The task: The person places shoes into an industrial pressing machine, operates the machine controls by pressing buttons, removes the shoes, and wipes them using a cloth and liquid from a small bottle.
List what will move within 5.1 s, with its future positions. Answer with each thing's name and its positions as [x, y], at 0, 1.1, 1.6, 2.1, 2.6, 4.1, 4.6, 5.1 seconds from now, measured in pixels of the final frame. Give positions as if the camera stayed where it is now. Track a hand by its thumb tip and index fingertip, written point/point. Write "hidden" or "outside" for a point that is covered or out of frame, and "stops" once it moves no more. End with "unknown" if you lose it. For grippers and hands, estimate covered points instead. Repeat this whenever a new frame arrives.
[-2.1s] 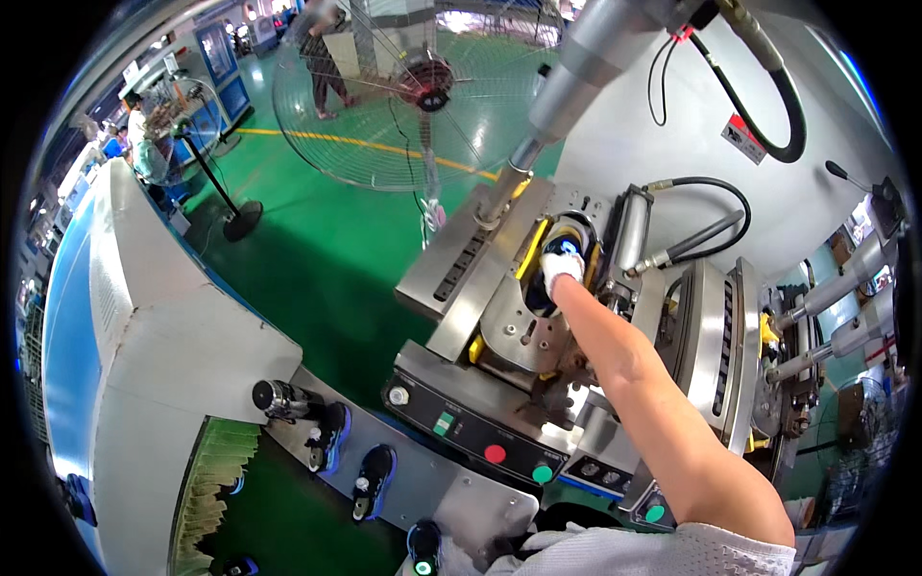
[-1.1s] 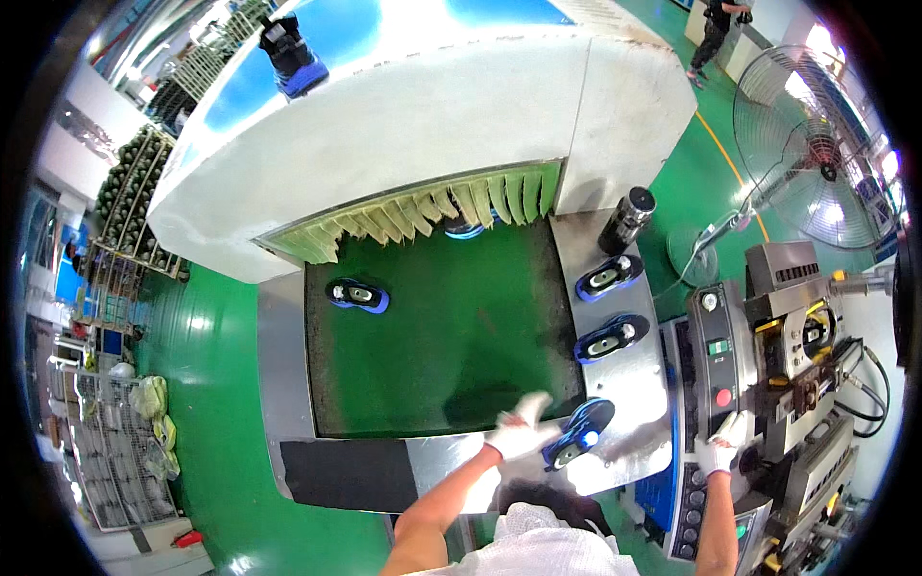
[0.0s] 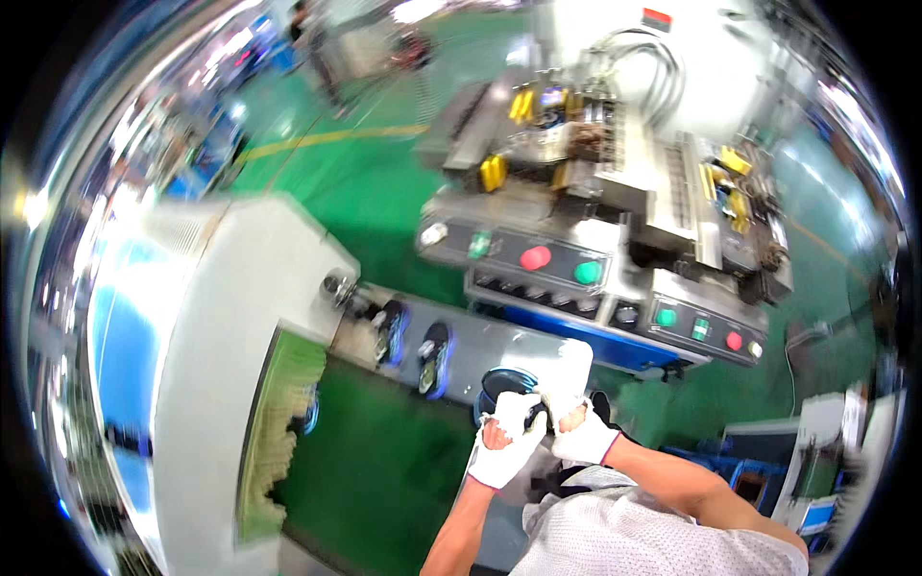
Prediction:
black and blue sneaker: [493, 428] [493, 428] [493, 428] [493, 428] [493, 428] [830, 469] [839, 456] hidden
black and blue sneaker: [511, 395] [761, 351] [712, 204] [699, 192] [719, 186] stops
black and blue sneaker: hidden [702, 211] [668, 308] [510, 417] [531, 401] [805, 544] [833, 510] hidden
left hand: [543, 422]/[536, 405] [701, 203]/[685, 192] [651, 332]/[636, 303] [519, 419]/[503, 428] [536, 433]/[510, 424] [811, 474]/[823, 447] [782, 468]/[783, 459] [447, 451]/[435, 449]
right hand: [546, 429]/[535, 399] [763, 374]/[757, 363] [717, 199]/[719, 203] [698, 204]/[706, 202] [630, 358]/[633, 311] [797, 540]/[797, 556] [815, 494]/[824, 496] [676, 435]/[679, 417]

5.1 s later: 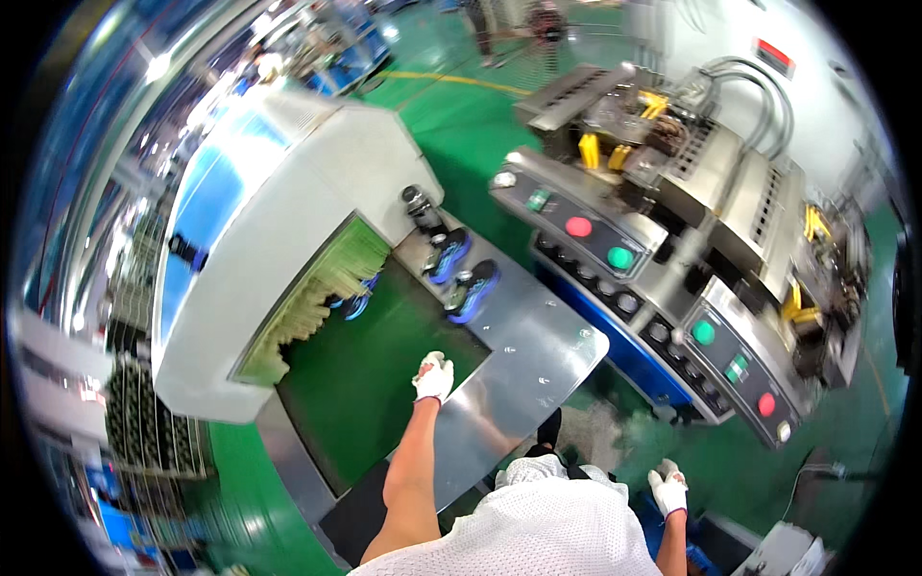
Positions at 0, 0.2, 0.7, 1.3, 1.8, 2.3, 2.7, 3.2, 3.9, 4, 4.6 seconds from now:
black and blue sneaker: hidden hidden hidden hidden hidden [664, 86] [664, 86] [641, 115] [550, 168] [516, 234] [494, 366]
black and blue sneaker: [350, 302] [350, 302] [352, 307] [476, 400] [567, 347] [709, 262] [703, 239] [707, 289] [615, 136] [603, 130] [644, 163]
left hand: [450, 363]/[441, 357] [426, 376]/[409, 362] [374, 314]/[359, 309] [479, 423]/[475, 410] [545, 302]/[544, 270] [563, 262]/[553, 238] [581, 197]/[584, 169] [626, 147]/[615, 124] [537, 226]/[518, 200] [511, 285]/[493, 262] [500, 403]/[478, 393]
right hand: [649, 475]/[664, 461] [641, 460]/[655, 449] [635, 442]/[651, 432] [483, 410]/[482, 384] [579, 355]/[579, 344] [725, 306]/[679, 276] [715, 280]/[679, 254] [698, 332]/[693, 326] [629, 139]/[629, 140] [613, 123]/[615, 123] [631, 146]/[636, 144]

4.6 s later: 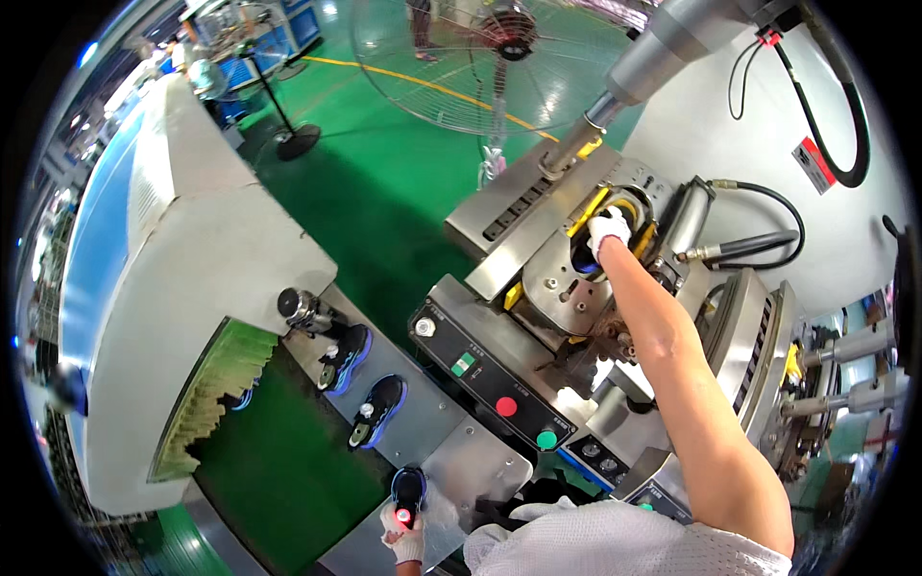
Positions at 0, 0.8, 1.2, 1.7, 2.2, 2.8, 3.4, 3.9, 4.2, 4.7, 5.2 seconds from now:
black and blue sneaker: [779, 384] [779, 384] [779, 384] [779, 384] [779, 384] [779, 384] [727, 391] [639, 521] [463, 510] [444, 486] [440, 484]
black and blue sneaker: [239, 399] [239, 399] [239, 399] [274, 410] [404, 550] [654, 555] [662, 559] [734, 391] [724, 375] [740, 412] hidden
left hand: [417, 520]/[392, 511] [424, 518]/[404, 493] [255, 430]/[245, 417] [292, 417]/[271, 402] [396, 551]/[392, 525] [699, 458]/[716, 430] [722, 376]/[712, 364] [566, 510]/[574, 471] [436, 505]/[415, 486] [451, 500]/[421, 484] [421, 519]/[389, 495]
right hand: [584, 221]/[590, 217] [555, 440]/[570, 394] [567, 497]/[586, 463] [567, 546]/[583, 518] [421, 565]/[422, 520] [633, 572]/[634, 553] outside [728, 387]/[729, 388] [714, 368]/[723, 372] [593, 490]/[620, 460] [434, 510]/[461, 484]

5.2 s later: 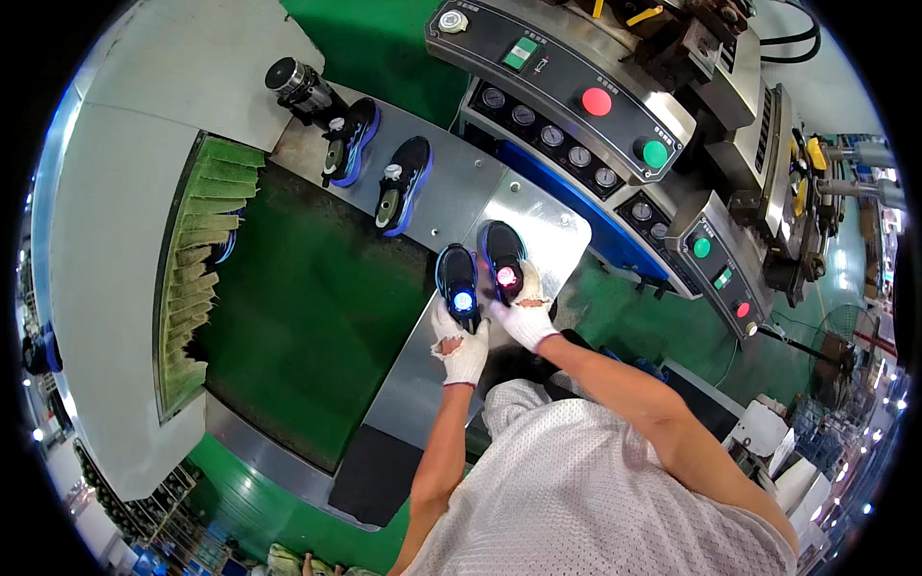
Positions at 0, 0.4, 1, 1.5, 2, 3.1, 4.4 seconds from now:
black and blue sneaker: [458, 285] [488, 274] [732, 487] [769, 502] [763, 491] stops
black and blue sneaker: [503, 261] [550, 282] [673, 492] [700, 522] [723, 529] stops
black and blue sneaker: [222, 246] [222, 246] [222, 246] [222, 246] [222, 246] [234, 266] [657, 248]
left hand: [482, 320]/[438, 297] [483, 304]/[455, 283] [685, 454]/[704, 425] [723, 472]/[738, 461] [434, 307]/[420, 292] [246, 258]/[228, 257] [508, 109]/[502, 55]
right hand: [496, 305]/[521, 267] [552, 295]/[563, 300] [667, 496]/[656, 493] [708, 519]/[703, 533] [762, 537]/[770, 520] [617, 313]/[618, 316] [677, 286]/[641, 237]

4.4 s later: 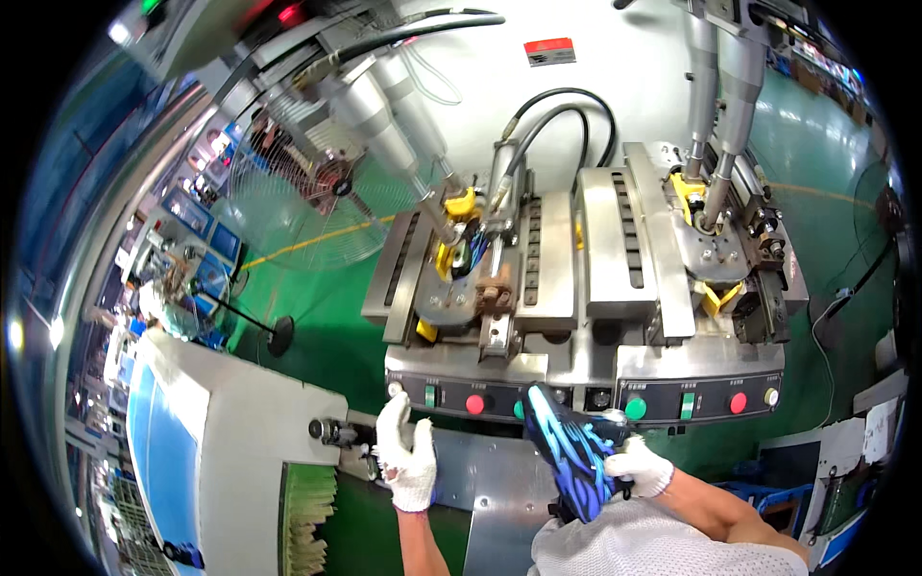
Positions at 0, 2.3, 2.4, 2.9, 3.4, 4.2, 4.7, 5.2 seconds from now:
black and blue sneaker: [468, 253] [456, 519] [456, 514] [462, 509] [479, 520] [471, 516] stops
black and blue sneaker: [573, 451] [468, 263] [452, 264] [452, 264] hidden hidden hidden hidden
left hand: [426, 422]/[403, 397] [487, 530]/[465, 527] [489, 523]/[464, 520] [485, 522]/[458, 513] [475, 519]/[447, 512] [558, 555]/[544, 546] [520, 517]/[529, 507] [492, 506]/[506, 502]
right hand: [602, 468]/[576, 441] [447, 255]/[454, 253] [434, 288]/[441, 266] [496, 480]/[489, 446] [658, 546]/[667, 537] [675, 522]/[674, 512] [548, 511]/[533, 506] [495, 532]/[489, 519]

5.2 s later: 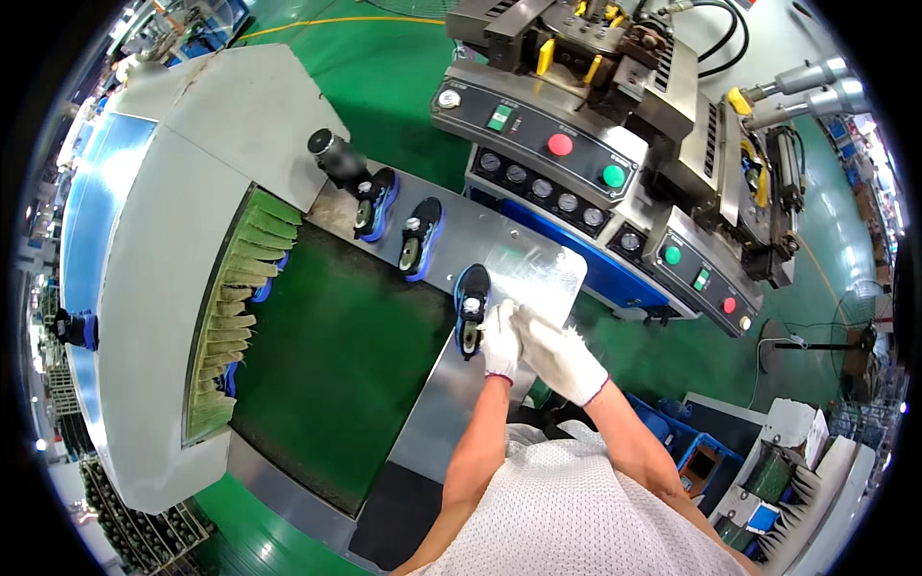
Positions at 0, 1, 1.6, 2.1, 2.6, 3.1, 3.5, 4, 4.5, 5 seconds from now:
blue box lid: [657, 446] [657, 446] [657, 446] [657, 446] [657, 446] [639, 442] [656, 450] [656, 461] [651, 465] [651, 469]
left hand: [502, 305]/[513, 307] [518, 386]/[513, 386] [403, 451]/[396, 451] [442, 408]/[429, 388] [561, 408]/[565, 393] [569, 421]/[580, 416] [569, 417]/[578, 413] [570, 417]/[579, 412] stops
right hand: [534, 329]/[519, 312] [572, 415]/[538, 415] [636, 390]/[631, 384] [563, 450]/[569, 456] [623, 458]/[609, 456] [630, 444]/[624, 440] [638, 458]/[639, 457] [650, 427]/[652, 424] [645, 415]/[652, 417] [644, 416]/[651, 421]

